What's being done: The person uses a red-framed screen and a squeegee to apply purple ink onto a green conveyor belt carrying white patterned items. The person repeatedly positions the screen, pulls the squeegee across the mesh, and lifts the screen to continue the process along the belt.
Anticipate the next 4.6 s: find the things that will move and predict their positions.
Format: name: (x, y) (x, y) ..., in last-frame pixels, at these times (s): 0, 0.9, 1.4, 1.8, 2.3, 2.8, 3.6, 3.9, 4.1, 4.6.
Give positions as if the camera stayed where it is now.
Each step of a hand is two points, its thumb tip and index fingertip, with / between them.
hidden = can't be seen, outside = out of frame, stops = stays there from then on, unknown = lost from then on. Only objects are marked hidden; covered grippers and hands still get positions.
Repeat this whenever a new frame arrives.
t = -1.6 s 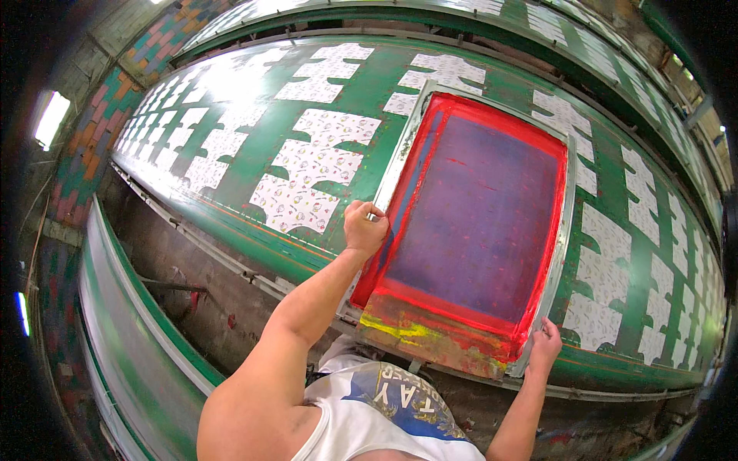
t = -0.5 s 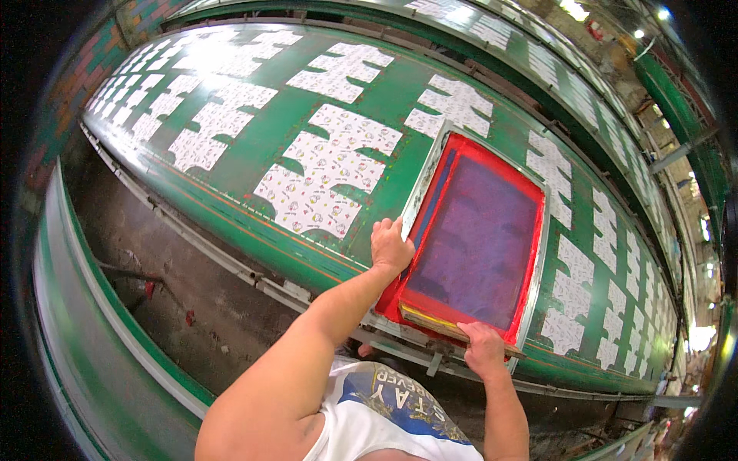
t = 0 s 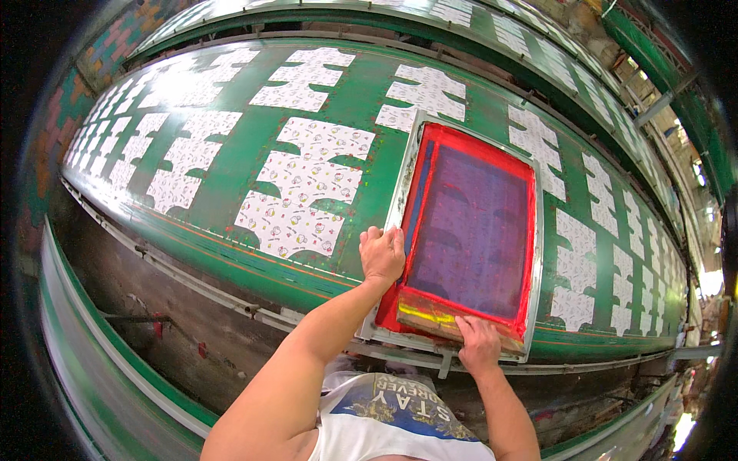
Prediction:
red-framed printing screen: (467, 234) (466, 232) (464, 231) (466, 234) (468, 244) (470, 249) (457, 241) (471, 246) (470, 246) (482, 243)
paint-stained wooden squeegee: (459, 325) (485, 168) (490, 166) (490, 163) (485, 231) (464, 333) (452, 344) (452, 344) (453, 344) (462, 346)
left hand: (399, 235)/(396, 233) (388, 237)/(385, 234) (387, 239)/(383, 235) (387, 237)/(383, 234) (388, 234)/(383, 230) (392, 234)/(387, 222) (371, 232)/(368, 221) (372, 237)/(369, 224) (375, 240)/(373, 227) (369, 237)/(363, 234)
right hand: (468, 337)/(460, 318) (489, 169)/(480, 163) (495, 165)/(485, 159) (496, 164)/(485, 160) (491, 235)/(478, 227) (470, 337)/(460, 324) (509, 336)/(521, 317) (516, 328)/(525, 312) (516, 326)/(523, 312) (530, 324)/(536, 311)

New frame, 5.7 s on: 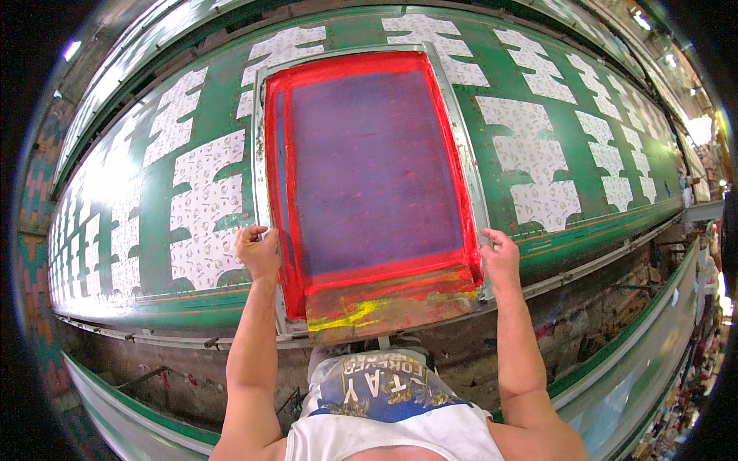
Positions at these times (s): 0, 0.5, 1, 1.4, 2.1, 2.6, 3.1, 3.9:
paint-stained wooden squeegee: (392, 307) (399, 304) (397, 301) (399, 289) (393, 270) (367, 131) (361, 104) (360, 82)
left hand: (270, 231)/(264, 233) (276, 230)/(269, 231) (280, 229)/(271, 217) (285, 228)/(283, 214) (285, 230)/(275, 209) (282, 238)/(269, 215) (281, 240)/(277, 218) (280, 242)/(277, 219)
right hand: (480, 247)/(481, 232) (480, 252)/(483, 234) (419, 322)/(405, 305) (406, 295)/(387, 281) (398, 275)/(384, 261) (372, 133)/(363, 132) (365, 110)/(355, 105) (367, 87)/(357, 89)

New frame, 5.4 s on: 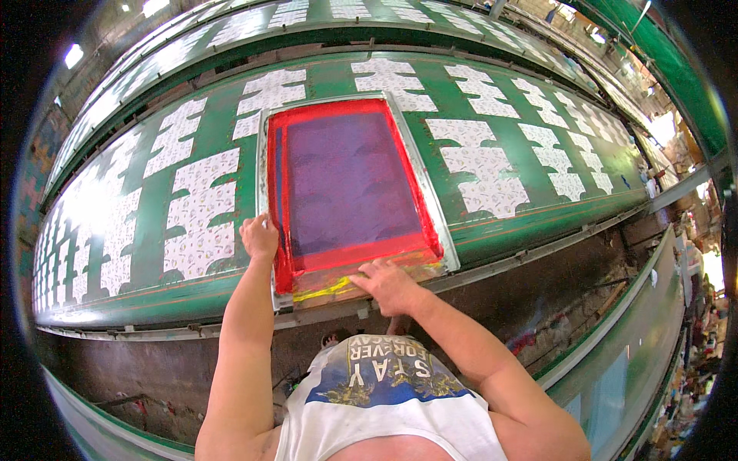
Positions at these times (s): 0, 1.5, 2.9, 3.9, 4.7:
red-framed printing screen: (348, 190) (351, 182) (477, 169) (475, 167) (479, 172)
paint-stained wooden squeegee: (369, 280) (367, 295) (501, 257) (513, 230) (514, 240)
left hand: (268, 220)/(266, 216) (260, 234)/(255, 227) (425, 201)/(423, 199) (433, 198)/(426, 186) (417, 171)/(409, 159)
right hand: (380, 300)/(356, 279) (444, 232)/(442, 217) (545, 213)/(540, 204) (526, 230)/(512, 223) (524, 240)/(512, 230)

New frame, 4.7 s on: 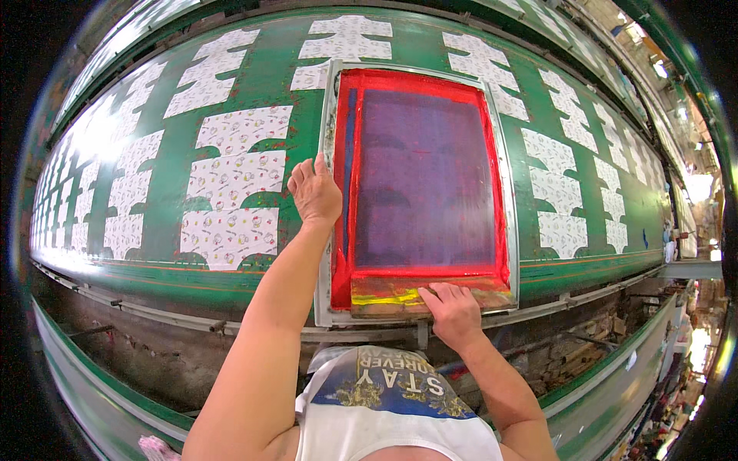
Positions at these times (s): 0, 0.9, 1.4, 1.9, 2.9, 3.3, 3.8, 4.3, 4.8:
red-framed printing screen: (421, 187) (414, 173) (414, 172) (414, 179) (421, 191) (421, 188) (428, 187) (428, 188) (462, 179)
paint-stained wooden squeegee: (434, 297) (427, 107) (430, 89) (428, 96) (434, 288) (426, 295) (418, 298) (423, 305) (448, 296)
left hand: (326, 173)/(319, 155) (318, 181)/(310, 159) (316, 180)/(311, 159) (319, 178)/(311, 157) (332, 198)/(320, 183) (320, 203)/(309, 184) (309, 204)/(304, 193) (310, 215)/(303, 199) (326, 203)/(316, 188)
right hand: (439, 308)/(425, 290) (429, 105)/(417, 97) (434, 87)/(419, 82) (432, 96)/(418, 93) (441, 299)/(425, 285) (439, 324)/(421, 303) (504, 268)/(510, 246) (502, 268)/(505, 250) (532, 259)/(534, 243)

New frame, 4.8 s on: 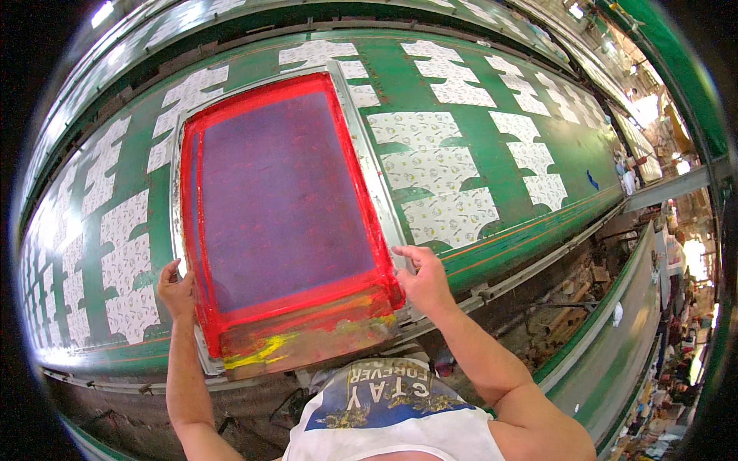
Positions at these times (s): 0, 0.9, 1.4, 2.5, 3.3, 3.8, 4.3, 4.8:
red-framed printing screen: (286, 210) (435, 184) (441, 182) (436, 187) (431, 184) (424, 180) stops
paint-stained wooden squeegee: (309, 335) (456, 286) (463, 282) (480, 267) (457, 213) (423, 109) (431, 125) (418, 96)
left hand: (189, 271)/(178, 260) (343, 234)/(333, 228) (355, 232)/(348, 228) (347, 182)/(333, 169) (343, 182)/(336, 166) (341, 189)/(332, 171) stops
right hand: (395, 270)/(395, 250) (510, 232)/(508, 220) (514, 232)/(512, 220) (498, 269)/(480, 261) (465, 213)/(454, 203) (424, 111)/(409, 107) (435, 127)/(421, 123) (420, 99)/(405, 96)

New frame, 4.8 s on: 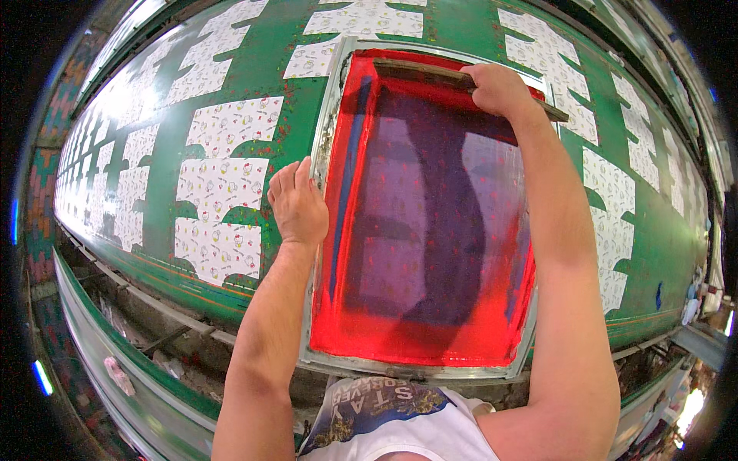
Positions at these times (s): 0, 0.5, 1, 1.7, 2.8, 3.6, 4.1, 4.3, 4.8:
red-framed printing screen: (429, 207) (433, 214) (440, 222) (441, 203) (457, 230) (594, 252) (605, 260) (606, 259) (588, 252)
paint-stained wooden squeegee: (470, 84) (465, 176) (435, 335) (424, 374) (420, 365) (557, 351) (574, 353) (573, 352) (582, 357)
left hand: (312, 184)/(307, 160) (316, 174)/(311, 153) (326, 172)/(322, 159) (311, 214)/(303, 194) (307, 227)/(299, 216) (495, 248)/(492, 239) (529, 258)/(524, 253) stops
right hand: (479, 89)/(461, 78) (474, 183)/(454, 167) (443, 342)/(426, 327) (437, 391)/(428, 377) (529, 343)/(540, 323) (615, 316)/(621, 304) (621, 321)/(625, 309) (621, 323)/(624, 311) (585, 372)/(586, 363)

